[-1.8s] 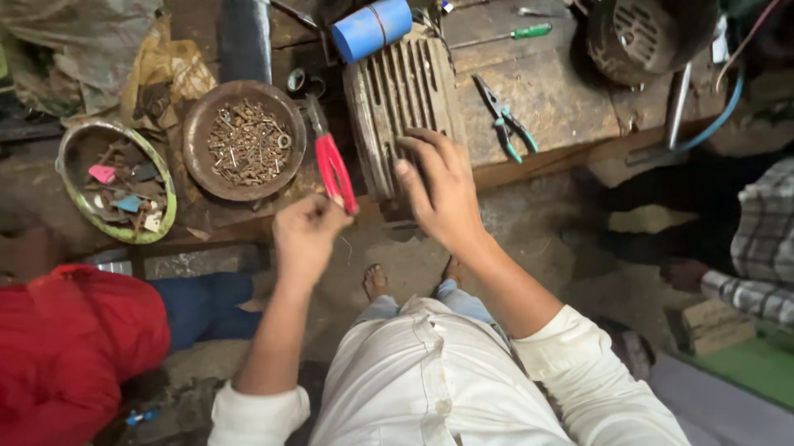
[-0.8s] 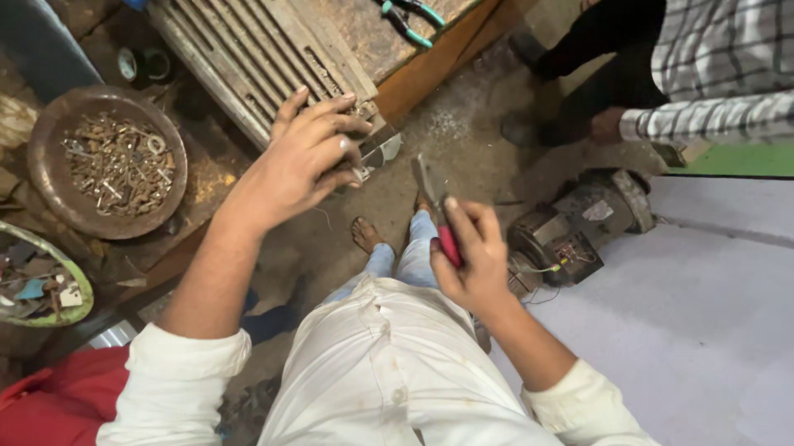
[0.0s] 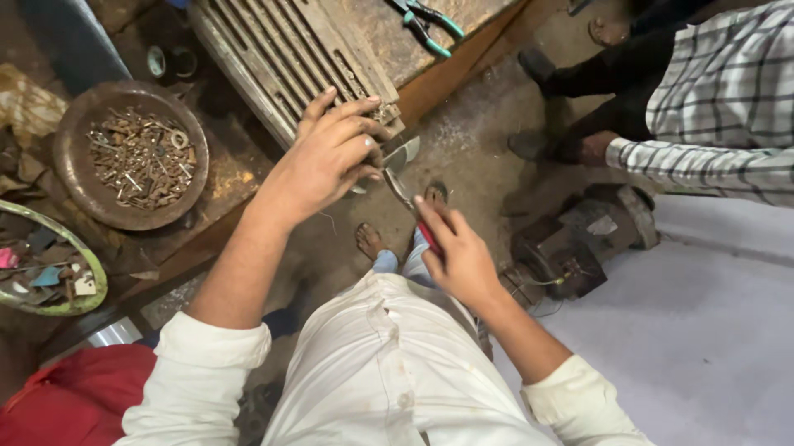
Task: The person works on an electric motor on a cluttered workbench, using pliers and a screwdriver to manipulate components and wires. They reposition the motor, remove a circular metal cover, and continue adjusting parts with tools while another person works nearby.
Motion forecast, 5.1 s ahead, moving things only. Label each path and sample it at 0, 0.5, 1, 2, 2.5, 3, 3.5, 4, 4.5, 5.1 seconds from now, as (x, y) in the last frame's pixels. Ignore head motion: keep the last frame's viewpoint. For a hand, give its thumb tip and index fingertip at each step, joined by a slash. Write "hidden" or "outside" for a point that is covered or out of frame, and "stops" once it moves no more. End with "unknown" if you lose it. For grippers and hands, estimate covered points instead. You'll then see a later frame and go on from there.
red-handled pliers: (417, 216) (470, 219) (485, 214) (423, 160) (415, 167) (433, 174) (613, 109) (571, 81) outside outside
ribbed electric pump motor with blue capacitor: (298, 62) (297, 55) (285, 59) (297, 77) (286, 54) (282, 45) (284, 47) (285, 34) (300, 44) (299, 42)
grey plastic fan impeller: (391, 161) (391, 161) (391, 161) hidden hidden hidden hidden hidden (388, 148) (369, 176)
left hand: (376, 176)/(369, 162) (362, 192)/(375, 155) (405, 136)/(394, 109) (403, 155)/(394, 134) (395, 168)/(404, 142) (391, 167)/(399, 143) (385, 162)/(397, 138) (383, 157)/(396, 135) (361, 168)/(321, 150) (346, 181)/(320, 198)
right hand: (433, 253)/(424, 204) (473, 249)/(478, 201) (486, 250)/(484, 230) (476, 171)/(446, 153) (461, 179)/(436, 159) (492, 194)/(461, 165) (703, 173)/(663, 121) (545, 125)/(558, 107) outside (564, 16)/outside

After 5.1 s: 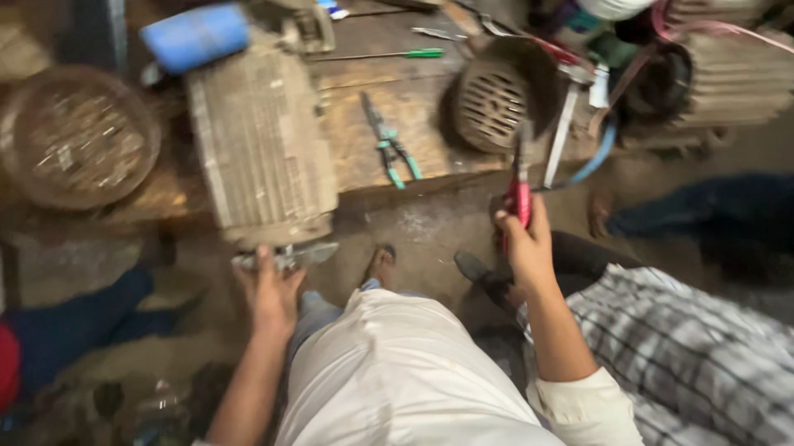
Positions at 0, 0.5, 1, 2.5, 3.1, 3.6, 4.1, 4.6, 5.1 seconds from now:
red-handled pliers: (521, 186) (406, 112) (405, 119) stops
ribbed electric pump motor with blue capacitor: (261, 142) (261, 142) (261, 142) (275, 133) (276, 137) (282, 147) (290, 130) (281, 122) (288, 118)
grey plastic fan impeller: (285, 258) (298, 260) (256, 301) (504, 101) stops
left hand: (262, 253)/(239, 249) (306, 260)/(257, 251) (254, 323)/(201, 307) (289, 241)/(307, 253) (322, 251)/(323, 251) (341, 243)/(342, 251) (372, 229)/(371, 237) (337, 242)/(341, 250) (200, 243)/(202, 243)
right hand: (499, 211)/(507, 197) (403, 141)/(417, 119) (372, 237)/(374, 199) (434, 227)/(430, 214) (352, 212)/(356, 166) (273, 192)/(316, 106) (306, 166)/(319, 73) (310, 157)/(326, 90) (386, 208)/(393, 171)

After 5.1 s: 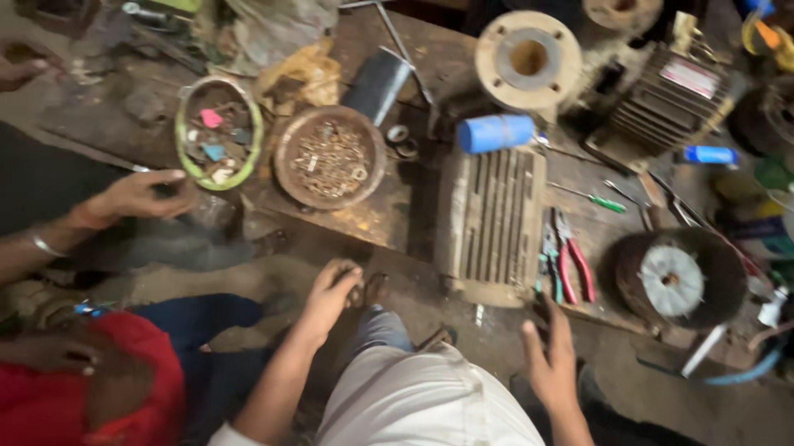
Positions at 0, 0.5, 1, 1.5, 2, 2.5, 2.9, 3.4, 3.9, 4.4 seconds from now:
grey plastic fan impeller: (671, 280) (671, 280) (671, 280) (671, 280) (671, 280) (671, 280) (671, 280) (645, 309) (639, 265) (639, 265)
round vented metal fan cover: (680, 278) (680, 278) (680, 278) (680, 278) (680, 278) (680, 278) (667, 285) (645, 311) (647, 259) (647, 259)
stained yellow rag: (301, 77) (306, 73) (303, 64) (278, 59) (305, 96) stops
left hand: (359, 272)/(359, 272) (318, 116)/(303, 77) (299, 80)/(291, 49) (266, 67)/(254, 46) (396, 174)/(396, 153) (508, 262)/(504, 217) (488, 252)/(477, 215) (496, 251)/(480, 219) (515, 248)/(504, 214) (423, 173)/(401, 147)
right hand: (528, 325)/(547, 296) (526, 314)/(551, 294) (525, 324)/(544, 308) (525, 329)/(541, 316) (504, 327)/(526, 314) (585, 351)/(591, 332) (641, 335)/(613, 330) (618, 366)/(590, 367) (606, 327)/(568, 335) (552, 291)/(558, 267)

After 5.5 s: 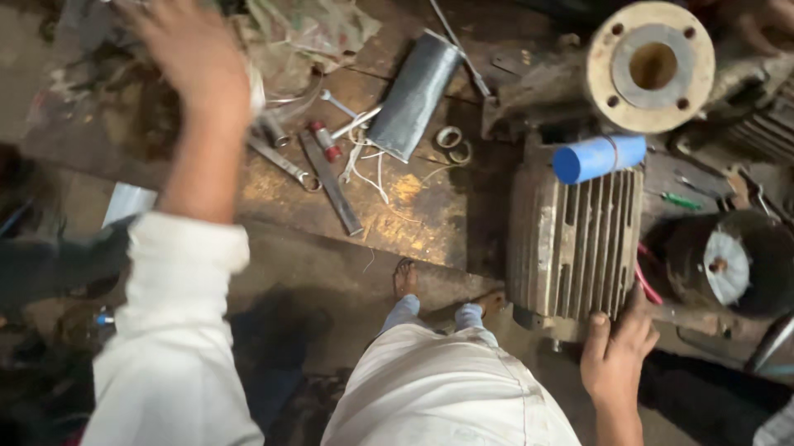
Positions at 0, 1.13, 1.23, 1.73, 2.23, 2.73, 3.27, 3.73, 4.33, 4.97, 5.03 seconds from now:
ribbed electric pump motor with blue capacitor: (577, 242) (577, 242) (577, 242) (573, 231) (559, 225) (559, 223) (562, 224) (559, 224) (561, 224) stops
small steel spanner: hidden hidden (454, 194) (663, 336) (628, 326) (634, 329) (647, 326) (644, 327) (639, 332) (629, 332) (624, 333)
left hand: (215, 41)/(186, 19) (362, 133)/(362, 124) (438, 204)/(430, 188) (631, 340)/(635, 306) (614, 340)/(620, 308) (611, 335)/(618, 305) (615, 342)/(621, 307) (613, 335)/(621, 304) (614, 337)/(623, 303) (627, 312)/(627, 289) (627, 311)/(628, 291)
right hand: (598, 317)/(640, 287) (687, 385)/(709, 363) (668, 385)/(694, 357) (661, 349)/(651, 341) (628, 335)/(628, 320) (642, 344)/(631, 321) (649, 328)/(661, 324) (644, 330)/(659, 328) (658, 347)/(649, 331) (637, 347)/(646, 344) (638, 352)/(644, 347)

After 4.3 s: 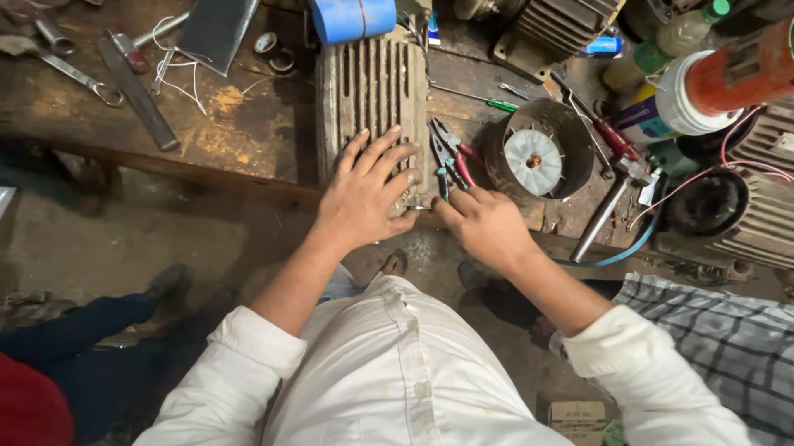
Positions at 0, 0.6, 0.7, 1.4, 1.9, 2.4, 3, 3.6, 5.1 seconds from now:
ribbed electric pump motor with blue capacitor: (372, 119) (363, 113) (359, 111) (359, 107) (364, 106) (364, 104) (361, 104) (356, 101) (354, 115)
small steel spanner: (437, 208) (432, 213) (428, 214) (438, 228) (437, 225) (431, 226) (431, 221) (418, 191) (331, 210)
left hand: (412, 214)/(412, 176) (407, 179)/(409, 159) (406, 178)/(409, 160) (400, 176)/(405, 160) (403, 175)/(404, 160) (402, 174)/(402, 162) (400, 173)/(402, 160) (393, 177)/(405, 157) (330, 212)/(340, 204)
right hand: (453, 221)/(445, 206) (437, 223)/(448, 222) (438, 228)/(446, 225) (438, 235)/(449, 228) (441, 233)/(443, 222) (434, 234)/(436, 214) (427, 228)/(435, 216) (430, 206)/(452, 201) (337, 234)/(343, 220)

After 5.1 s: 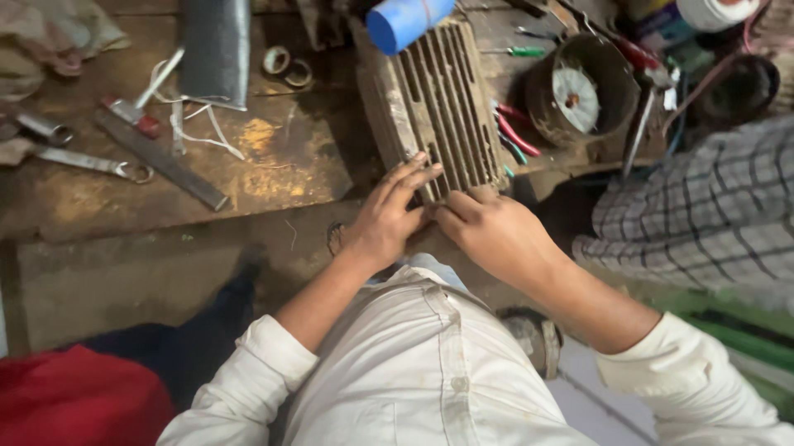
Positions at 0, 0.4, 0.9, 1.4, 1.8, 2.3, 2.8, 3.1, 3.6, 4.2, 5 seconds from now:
ribbed electric pump motor with blue capacitor: (432, 114) (434, 115) (435, 117) (439, 116) (436, 116) (441, 118) stops
small steel spanner: (437, 216) (433, 216) (421, 217) (407, 220) (390, 232) (391, 233) (390, 225) (414, 251) (418, 225) (404, 219) (418, 218)
left hand: (429, 217)/(435, 205) (437, 217)/(442, 200) (416, 219)/(426, 200) (393, 211)/(407, 163) (404, 202)/(384, 178) (384, 248)/(370, 217) (382, 241)/(380, 237) (413, 261)/(407, 257) (424, 236)/(420, 227) (404, 233)/(400, 228) (419, 230)/(418, 226)
right hand: (453, 237)/(452, 221) (531, 193)/(518, 125) (479, 168)/(479, 97) (319, 287)/(275, 236) (412, 247)/(390, 224) (410, 239)/(397, 221) (450, 138)/(439, 129) stops

